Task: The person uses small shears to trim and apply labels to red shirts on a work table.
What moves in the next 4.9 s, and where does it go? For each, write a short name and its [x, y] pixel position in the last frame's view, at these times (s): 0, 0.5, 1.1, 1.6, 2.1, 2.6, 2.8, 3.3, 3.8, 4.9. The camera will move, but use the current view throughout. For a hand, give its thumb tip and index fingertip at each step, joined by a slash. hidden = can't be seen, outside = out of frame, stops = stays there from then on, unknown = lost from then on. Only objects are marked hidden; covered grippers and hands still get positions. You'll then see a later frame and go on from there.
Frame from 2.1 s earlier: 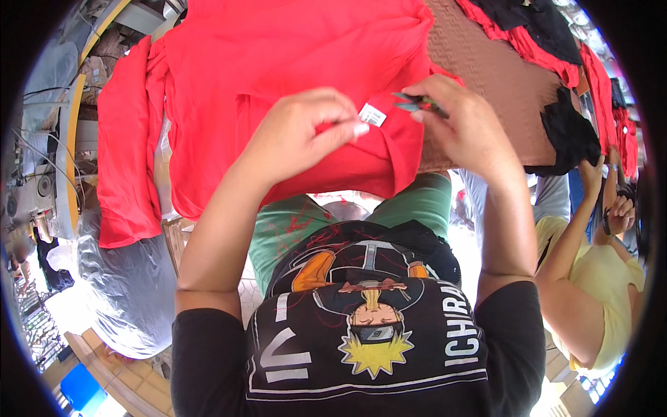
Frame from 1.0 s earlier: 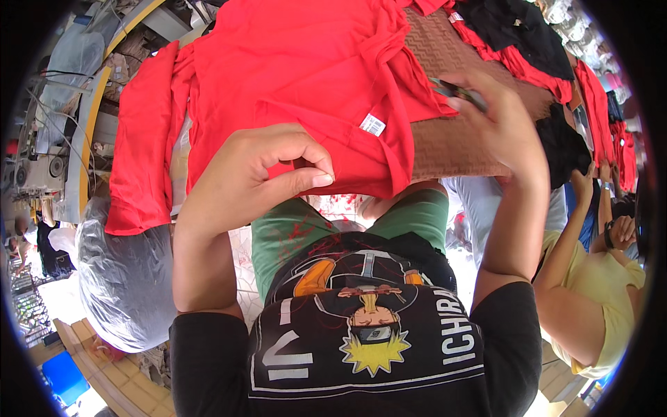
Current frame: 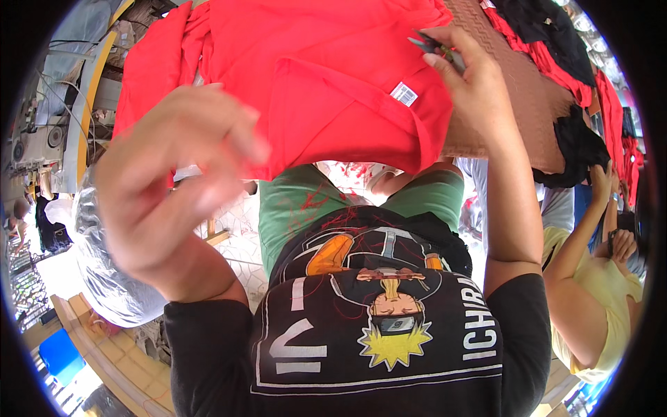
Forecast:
red long-sleeve shirt: [323, 73] [322, 88] [334, 80] [379, 46] [374, 46] [361, 31] [348, 26] [368, 29] [362, 66] [363, 65]
small black and yellow shears: [438, 49] [411, 94] [406, 98] [587, 73] [516, 34] [456, 19] [463, 28] [549, 2] [503, 82] [417, 95]
left hand: [254, 192]/[248, 182] [298, 208]/[289, 204] [384, 142]/[381, 134] [278, 94]/[275, 69] [380, 28]/[385, 7] [346, 35]/[348, 31] [290, 36]/[272, 15] [226, 102]/[230, 70] [351, 126]/[358, 112] [381, 94]/[381, 86]
right hand: [429, 60]/[431, 39] [395, 99]/[402, 91] [392, 101]/[401, 93] [568, 47]/[568, 39] [552, 84]/[552, 74] [452, 23]/[449, 8] [441, 29]/[450, 25] outside [487, 81]/[481, 68] [406, 100]/[407, 91]

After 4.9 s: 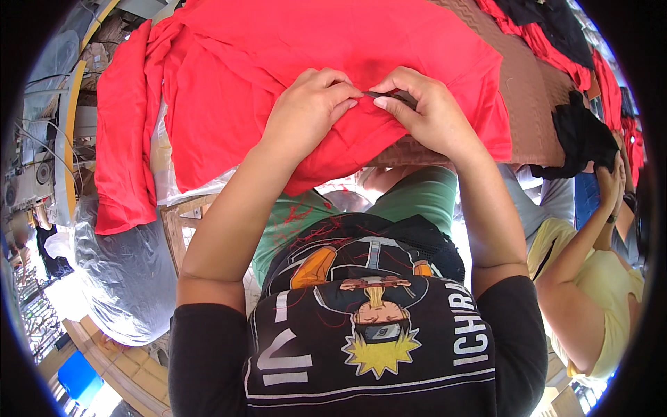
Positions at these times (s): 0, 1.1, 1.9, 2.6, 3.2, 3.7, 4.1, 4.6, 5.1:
red long-sleeve shirt: [323, 73] [335, 70] [349, 77] [325, 77] [322, 78] [315, 76] [314, 76] [314, 77] [311, 81]
small black and yellow shears: [392, 97] [400, 98] [427, 81] [442, 90] [435, 112] [444, 66] [403, 73] [381, 86] [382, 88]
left hand: [350, 100]/[350, 91] [362, 113]/[365, 104] [343, 203]/[353, 192] [371, 175]/[368, 162] [318, 136]/[314, 121] [254, 92]/[249, 82] [319, 113]/[323, 86] [318, 102]/[323, 86] [290, 162]/[290, 144]
right hand: [379, 105]/[380, 94] [388, 104]/[389, 93] [415, 88]/[416, 71] [428, 97]/[429, 77] [412, 114]/[414, 85] [430, 69]/[437, 58] [385, 75]/[390, 59] [366, 91]/[368, 80] [365, 95]/[370, 79]

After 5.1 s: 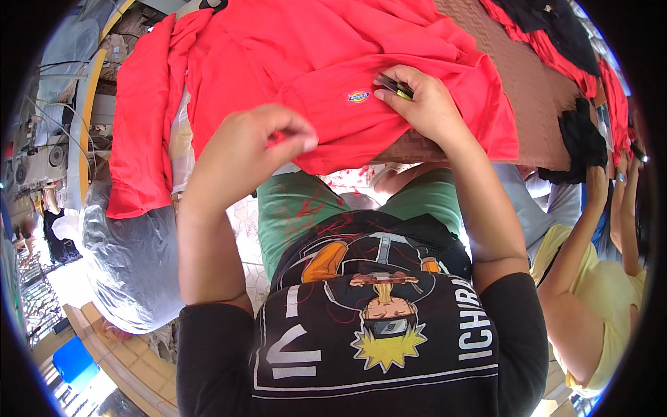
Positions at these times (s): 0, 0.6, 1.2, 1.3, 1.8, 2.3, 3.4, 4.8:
red long-sleeve shirt: [328, 78] [332, 75] [333, 76] [334, 76] [334, 77] [319, 92] [319, 92] outside
small black and yellow shears: [395, 88] [364, 96] [369, 96] [367, 99] [359, 107] [429, 65] [525, 53] hidden
left hand: [308, 150]/[307, 134] [329, 95]/[325, 89] [343, 124]/[337, 110] [341, 120]/[335, 111] [330, 109]/[329, 108] [204, 143]/[246, 135] [250, 94]/[232, 66] [99, 108]/[105, 106]
right hand: [379, 94]/[384, 79] [366, 103]/[361, 88] [370, 104]/[365, 87] [369, 105]/[364, 90] [363, 112]/[361, 103] [421, 68]/[417, 50] [501, 44]/[507, 31] unknown

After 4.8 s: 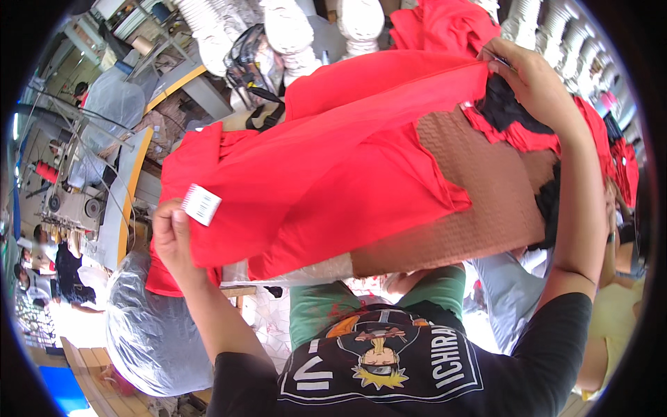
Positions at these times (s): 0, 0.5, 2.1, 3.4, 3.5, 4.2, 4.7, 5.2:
red long-sleeve shirt: [318, 167] [361, 186] [359, 201] [376, 216] [376, 216] [365, 213] [365, 215] [370, 224]
small black and yellow shears: [502, 63] [495, 206] [435, 228] [458, 246] [461, 250] [440, 231] [442, 237] [428, 249]
left hand: [184, 207]/[187, 206] [339, 220]/[333, 201] [409, 226]/[407, 215] [404, 263]/[399, 264] [391, 268]/[388, 272] [412, 255]/[408, 233] [405, 235]/[405, 231] [415, 251]/[411, 246]
right hand: [486, 68]/[479, 53] [486, 212]/[479, 204] [417, 235]/[409, 228] [446, 254]/[446, 243] [448, 258]/[444, 245] [422, 238]/[418, 238] [432, 243]/[438, 229] [428, 255]/[433, 244]

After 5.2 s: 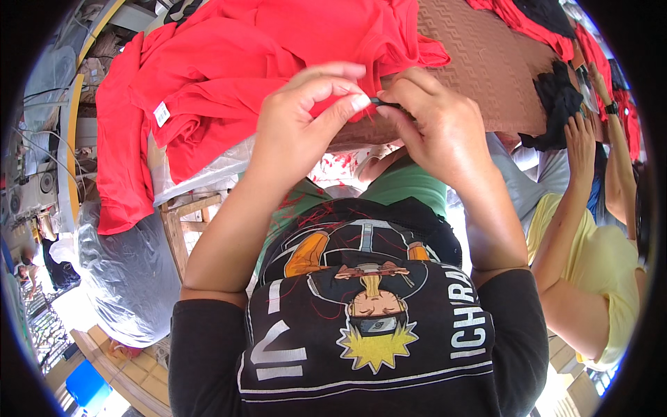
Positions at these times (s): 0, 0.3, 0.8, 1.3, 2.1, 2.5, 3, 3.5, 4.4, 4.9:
small black and yellow shears: [388, 104] [428, 92] [409, 102] [412, 94] [379, 110] [427, 80] [398, 97] [390, 90] [397, 88] [513, 90]
left hand: [362, 100]/[359, 97] [257, 146]/[267, 146] [333, 112]/[324, 96] [325, 116]/[327, 110] [334, 130]/[333, 123] [324, 134]/[323, 128] [344, 105]/[347, 84] [337, 100]/[339, 92] [334, 121]/[310, 152] [368, 134]/[391, 104]
right hand: [389, 113]/[394, 97] [408, 106]/[413, 79] [388, 111]/[393, 95] [396, 100]/[400, 77] [369, 114]/[367, 99] [418, 91]/[415, 64] [372, 107]/[368, 88] [363, 96]/[367, 98] [398, 99]/[401, 81] [484, 93]/[478, 73]

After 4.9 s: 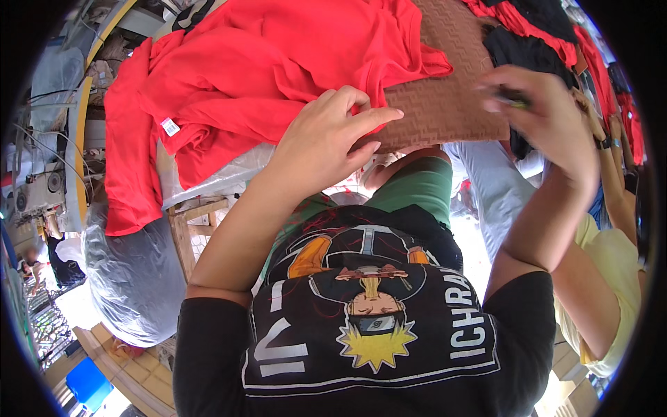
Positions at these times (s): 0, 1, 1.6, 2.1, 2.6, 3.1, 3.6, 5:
red long-sleeve shirt: [281, 68] [273, 58] [268, 59] [267, 62] [264, 62] [270, 67] [277, 62] [271, 48]
small black and yellow shears: [509, 97] [418, 133] [385, 113] [391, 116] [369, 105] [404, 128] [404, 110] hidden
left hand: [367, 145]/[389, 116] [330, 102]/[330, 86] [337, 100]/[318, 67] [341, 127]/[329, 79] [350, 140]/[339, 86] [307, 167]/[319, 147] [356, 127]/[353, 100] [387, 46]/[374, 39]
right hand: [480, 101]/[474, 81] [385, 147]/[378, 131] [376, 116]/[360, 97] [378, 120]/[370, 97] [368, 114]/[365, 96] [385, 123]/[388, 95] [370, 120]/[367, 107] [466, 76]/[471, 58]

